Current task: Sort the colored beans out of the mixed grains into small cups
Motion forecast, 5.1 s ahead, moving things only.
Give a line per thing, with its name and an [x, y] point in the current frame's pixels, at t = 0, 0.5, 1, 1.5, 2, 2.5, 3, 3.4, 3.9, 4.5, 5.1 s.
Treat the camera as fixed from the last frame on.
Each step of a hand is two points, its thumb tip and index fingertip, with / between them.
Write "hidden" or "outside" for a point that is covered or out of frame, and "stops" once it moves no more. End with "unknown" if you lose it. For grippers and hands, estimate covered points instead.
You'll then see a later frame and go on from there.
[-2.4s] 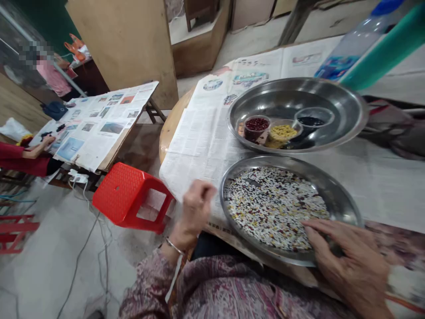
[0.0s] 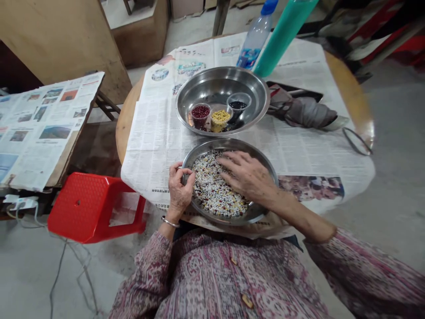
mixed grains and beans: [219, 184] [226, 175] [226, 178] [228, 181] [225, 182] [225, 190] [221, 186] [223, 186] [225, 182] stops
right hand: [221, 174]/[214, 162] [211, 192]/[206, 196] [226, 194]/[217, 196] [205, 191]/[199, 190] [235, 204]/[233, 209] [204, 173]/[204, 159] [226, 187]/[223, 192] [219, 180]/[216, 179] [232, 197]/[225, 201] [215, 195]/[208, 198] [219, 189]/[213, 192]

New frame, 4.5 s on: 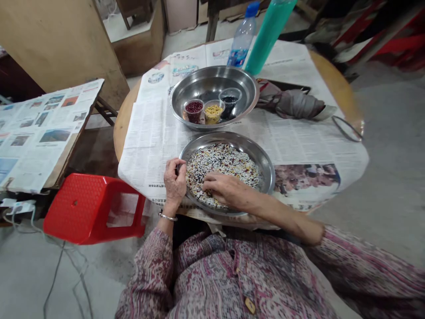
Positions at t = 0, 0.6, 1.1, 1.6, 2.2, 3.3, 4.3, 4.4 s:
left hand: [183, 165]/[185, 165] [182, 165]/[186, 165] [201, 181]/[201, 174] [226, 174]/[233, 170] [219, 174]/[226, 170] [227, 196]/[225, 178] [236, 169]/[239, 166] [223, 165]/[225, 164]
right hand: [211, 188]/[204, 191] [216, 182]/[209, 185] [242, 180]/[234, 178] [249, 176]/[242, 176] [254, 174]/[246, 175] [265, 170]/[251, 165] [263, 172]/[250, 167] [262, 173]/[250, 167]

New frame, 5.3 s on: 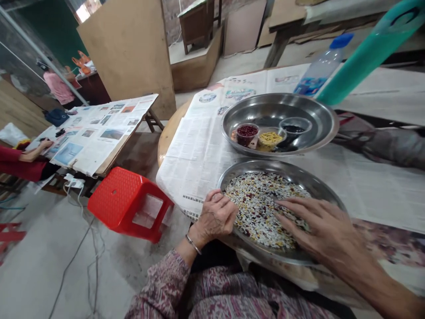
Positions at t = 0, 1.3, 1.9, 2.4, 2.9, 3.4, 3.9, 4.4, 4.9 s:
left hand: [238, 210]/[233, 216] [216, 135]/[215, 140] [228, 121]/[221, 128] [249, 158]/[239, 167] [251, 176]/[249, 177] [237, 151]/[234, 153] [234, 152]/[233, 154] [224, 156]/[234, 153] [230, 155]/[238, 154]

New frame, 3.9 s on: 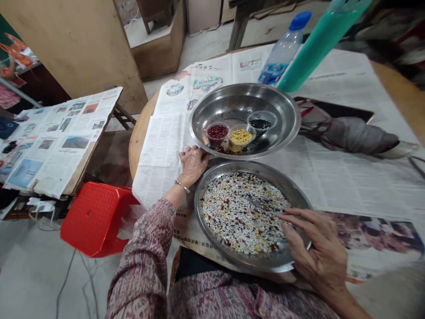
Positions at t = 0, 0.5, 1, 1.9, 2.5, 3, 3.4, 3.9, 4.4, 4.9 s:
left hand: [207, 155]/[206, 156] [198, 160]/[207, 155] [203, 160]/[211, 157] [210, 162]/[210, 164] [206, 173]/[206, 177] [225, 202]/[227, 198] [253, 209]/[261, 204] [272, 199]/[271, 186] [264, 252]/[269, 254] [247, 208]/[252, 195]
right hand: [284, 225]/[279, 219] [284, 224]/[278, 219] [284, 224]/[278, 219] [284, 224]/[278, 219] [283, 223]/[278, 219] [289, 223]/[284, 218] [295, 222]/[291, 208] [309, 222]/[295, 205] stops

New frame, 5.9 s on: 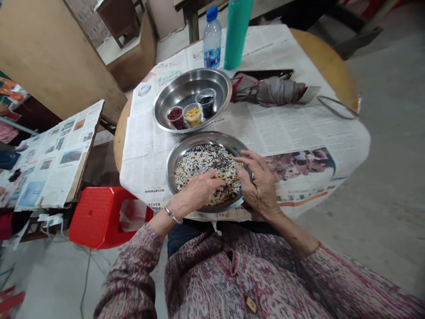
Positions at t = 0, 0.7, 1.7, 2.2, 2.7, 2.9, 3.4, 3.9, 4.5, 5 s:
left hand: [213, 185]/[224, 187] [217, 176]/[224, 178] [235, 188]/[239, 171] [210, 183]/[212, 184] [223, 195]/[223, 187] [212, 172]/[211, 162] [216, 189]/[221, 177] [220, 174]/[224, 170] [188, 184]/[192, 185] [186, 186]/[190, 186]

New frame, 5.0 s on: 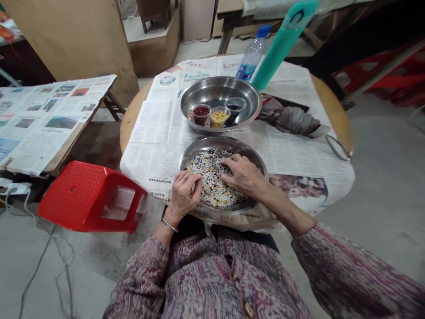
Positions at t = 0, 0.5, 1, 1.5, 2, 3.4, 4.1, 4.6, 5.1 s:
mixed grains and beans: [215, 178] [216, 173] [215, 178] [216, 176] [213, 178] [218, 176] [216, 177] [215, 177] [220, 170]
left hand: [200, 181]/[204, 181] [201, 181]/[204, 181] [200, 181]/[204, 181] [200, 181]/[204, 181] [200, 181]/[204, 180] [191, 176]/[196, 171] stops
right hand: [222, 173]/[219, 166] [211, 191]/[205, 194] [216, 172]/[208, 172] [213, 183]/[208, 185] [218, 175]/[211, 175] [223, 164]/[225, 162] [217, 170]/[210, 171] [217, 172]/[217, 165] [202, 195]/[196, 197]

